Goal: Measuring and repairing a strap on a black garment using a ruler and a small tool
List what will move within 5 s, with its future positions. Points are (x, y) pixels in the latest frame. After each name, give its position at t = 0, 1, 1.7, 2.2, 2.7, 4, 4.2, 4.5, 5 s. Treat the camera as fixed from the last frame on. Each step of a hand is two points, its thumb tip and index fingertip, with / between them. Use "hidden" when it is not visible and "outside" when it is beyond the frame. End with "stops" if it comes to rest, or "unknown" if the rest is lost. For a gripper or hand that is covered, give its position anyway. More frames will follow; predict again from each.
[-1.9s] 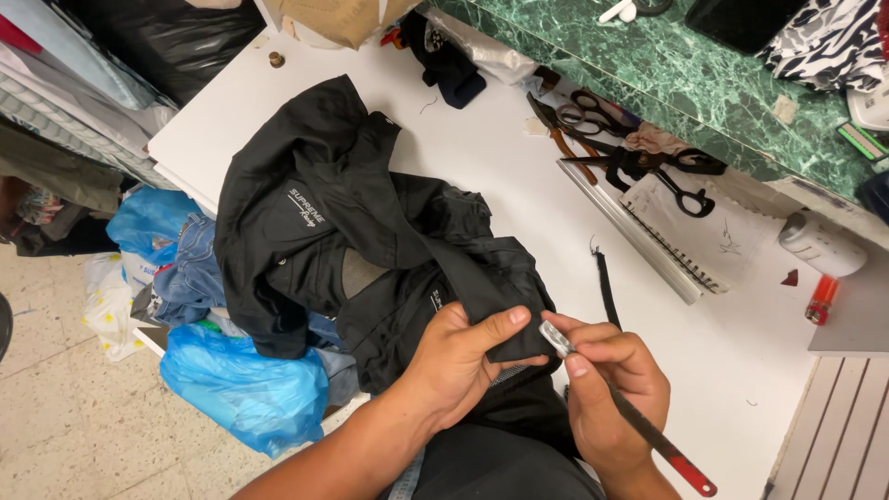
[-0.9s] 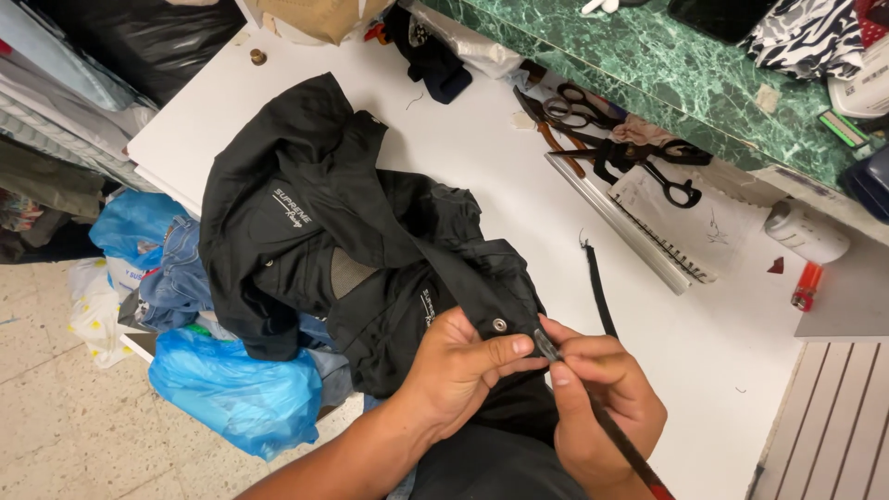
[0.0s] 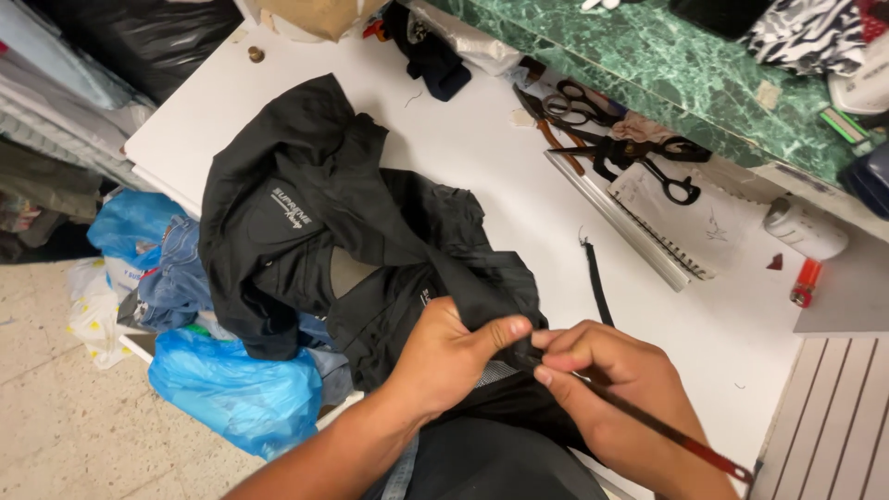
red-ended hacksaw blade tool: (638, 414) (672, 387) hidden hidden hidden (619, 423) (609, 429) (610, 421) (671, 391)
left hand: (521, 317)/(515, 328) (536, 330)/(522, 333) (520, 354)/(528, 347) (512, 346)/(522, 345) (521, 357)/(526, 358) (528, 343)/(541, 349) (524, 330)/(539, 346) (513, 328)/(528, 343) (502, 322)/(535, 335)
right hand: (540, 368)/(549, 379) (572, 357)/(588, 362) (592, 361)/(556, 346) (522, 355)/(519, 351) (584, 355)/(586, 350) (550, 370)/(554, 372) (547, 374)/(553, 378) (534, 368)/(540, 373) (597, 345)/(581, 336)

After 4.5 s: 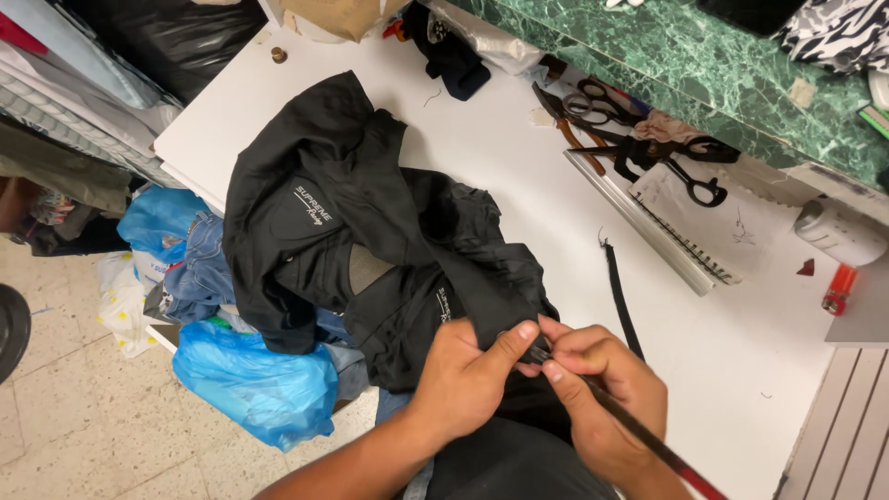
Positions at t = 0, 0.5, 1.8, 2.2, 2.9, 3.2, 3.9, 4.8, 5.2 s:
red-ended hacksaw blade tool: (629, 424) (694, 395) (638, 389) (644, 385) (618, 418) (613, 424) (610, 427) (611, 420) (617, 413)
left hand: (532, 326)/(547, 343) (521, 320)/(553, 334) (517, 325)/(505, 333) (504, 337)/(517, 338) (493, 339)/(515, 335) (501, 339)/(526, 332) (520, 339)/(539, 334) (515, 337)/(539, 337) (521, 330)/(539, 347)
right hand: (552, 367)/(558, 373) (618, 347)/(602, 337) (543, 323)/(560, 334) (544, 331)/(564, 336) (550, 371)/(557, 365) (553, 366)/(559, 368) (564, 374)/(571, 371) (561, 367)/(568, 366) (553, 354)/(558, 359)

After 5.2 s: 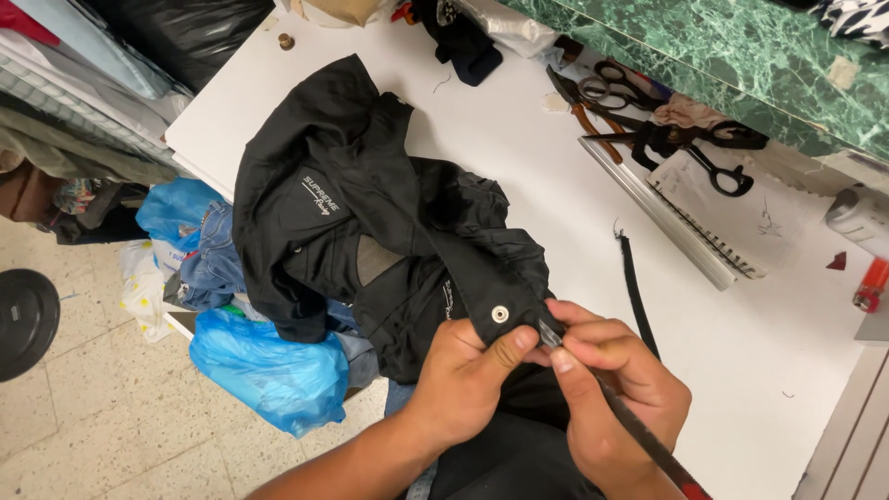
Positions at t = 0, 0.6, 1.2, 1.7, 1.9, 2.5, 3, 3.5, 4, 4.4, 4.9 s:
black jacket with white lettering: (394, 242) (399, 239) (400, 240) (401, 241) (401, 241) (401, 243) (401, 243) (398, 247) (404, 238) (406, 236) (412, 236)
red-ended hacksaw blade tool: (628, 419) (618, 424) (664, 399) (630, 440) (639, 422) (618, 419) (619, 386) (622, 371) (615, 342) (612, 331) (604, 351)
left hand: (529, 329)/(547, 347) (526, 310)/(544, 336) (535, 325)/(547, 333) (543, 324)/(547, 353) (545, 316)/(558, 345) (548, 308)/(554, 336) (523, 304)/(488, 233) (534, 308)/(520, 295) (536, 256)/(532, 258) (535, 291)/(531, 278) (535, 289)/(528, 297)
right hand: (561, 356)/(566, 361) (549, 360)/(551, 363) (591, 359)/(574, 348) (568, 376)/(562, 377) (569, 365)/(560, 358) (566, 363)/(555, 354) (581, 328)/(565, 319) (535, 344)/(570, 347) (542, 318)/(569, 315) (550, 301)/(567, 295) (543, 314)/(561, 316)

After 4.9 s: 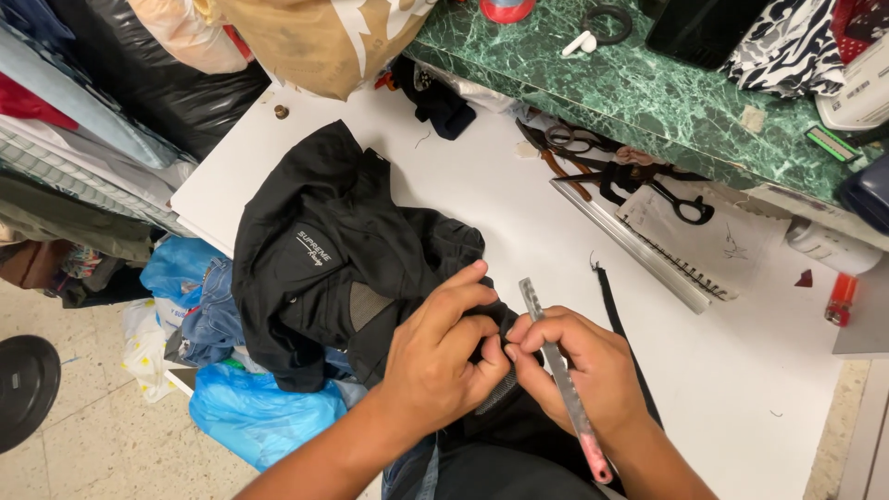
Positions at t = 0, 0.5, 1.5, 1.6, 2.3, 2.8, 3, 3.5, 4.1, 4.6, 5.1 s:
black jacket with white lettering: (383, 289) (379, 288) (369, 291) (368, 291) (370, 290) (369, 286) (369, 286) (367, 285) (360, 285) (368, 280) (370, 278)
red-ended hacksaw blade tool: (564, 381) (578, 369) (540, 378) (549, 375) (508, 366) (535, 339) (542, 344) (561, 368) (518, 394) (534, 384) (556, 361)
left hand: (494, 329)/(488, 336) (475, 335)/(465, 271) (486, 346)/(465, 345) (480, 344)/(473, 354) (460, 333)/(453, 336) (467, 334)/(451, 346) (457, 346)/(437, 357) (452, 327)/(440, 336) (459, 311)/(460, 319) (472, 320)/(464, 332) (478, 330)/(461, 336)
right hand: (508, 351)/(522, 351) (515, 348)/(536, 343) (488, 355)/(507, 349) (498, 363)/(520, 348) (478, 340)/(486, 338) (474, 323)/(495, 315) (467, 330)/(503, 324) (503, 337)/(490, 329) (484, 349)/(492, 345) (499, 341)/(508, 343) (493, 325)/(507, 321)

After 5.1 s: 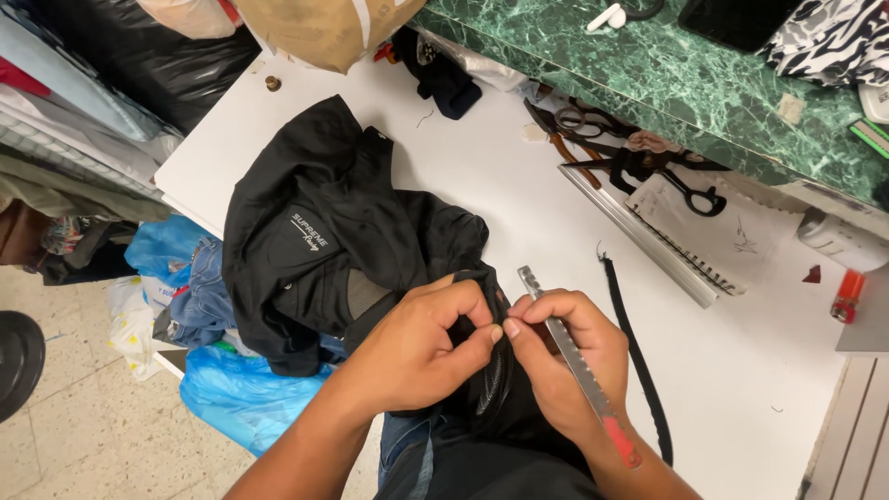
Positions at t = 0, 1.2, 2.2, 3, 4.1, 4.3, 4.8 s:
red-ended hacksaw blade tool: (578, 367) (570, 416) (568, 428) (572, 427) (654, 403) (603, 378) (599, 376)
left hand: (495, 332)/(477, 338) (501, 340)/(485, 344) (507, 343)/(494, 355) (508, 360)/(493, 363) (505, 336)/(517, 337) (503, 320)/(514, 322) (516, 346)/(500, 358)
right hand: (509, 325)/(525, 322) (537, 378)/(556, 377) (536, 377)/(541, 391) (547, 404)/(558, 404) (610, 350)/(593, 334) (534, 334)/(547, 333) (532, 339)/(549, 341)

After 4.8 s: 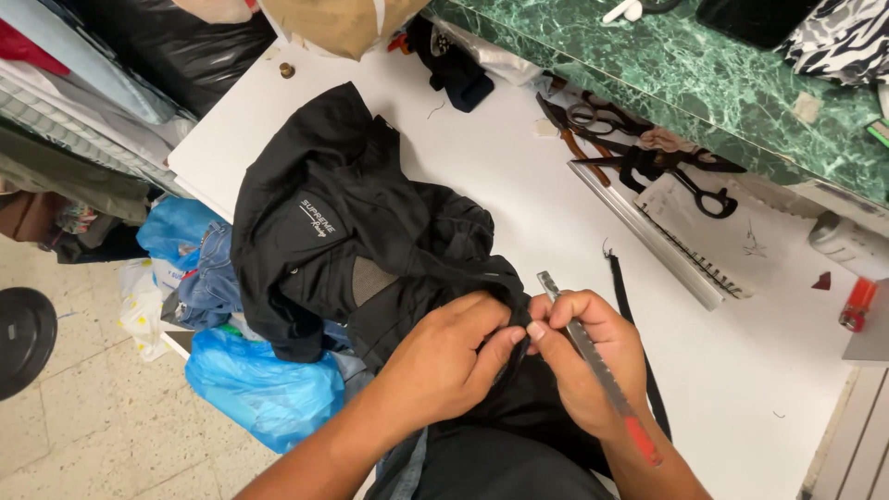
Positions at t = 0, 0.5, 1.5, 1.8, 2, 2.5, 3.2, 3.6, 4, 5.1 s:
black jacket with white lettering: (386, 262) (391, 262) (365, 250) (491, 299) (456, 301) (488, 289) (484, 290) (487, 298) stops
red-ended hacksaw blade tool: (599, 368) (566, 368) (716, 324) (808, 255) (663, 351) (674, 388) (661, 389) (731, 397) (741, 404) (681, 420)
left hand: (517, 333)/(501, 345) (499, 307)/(485, 329) (417, 312)/(423, 308) (542, 467)/(594, 477) (583, 409)/(577, 354) (618, 363)/(601, 351) (603, 327)/(571, 334) (617, 342)/(599, 344) (622, 326)/(598, 335) (660, 379)/(632, 384)
right hand: (533, 329)/(550, 331) (507, 334)/(534, 324) (706, 256)/(723, 253) (735, 198)/(777, 192) (596, 304)/(634, 300) (614, 343)/(644, 349) (600, 334)/(620, 344) (623, 349)/(660, 341) (640, 365)/(679, 354) (665, 437)/(703, 441)

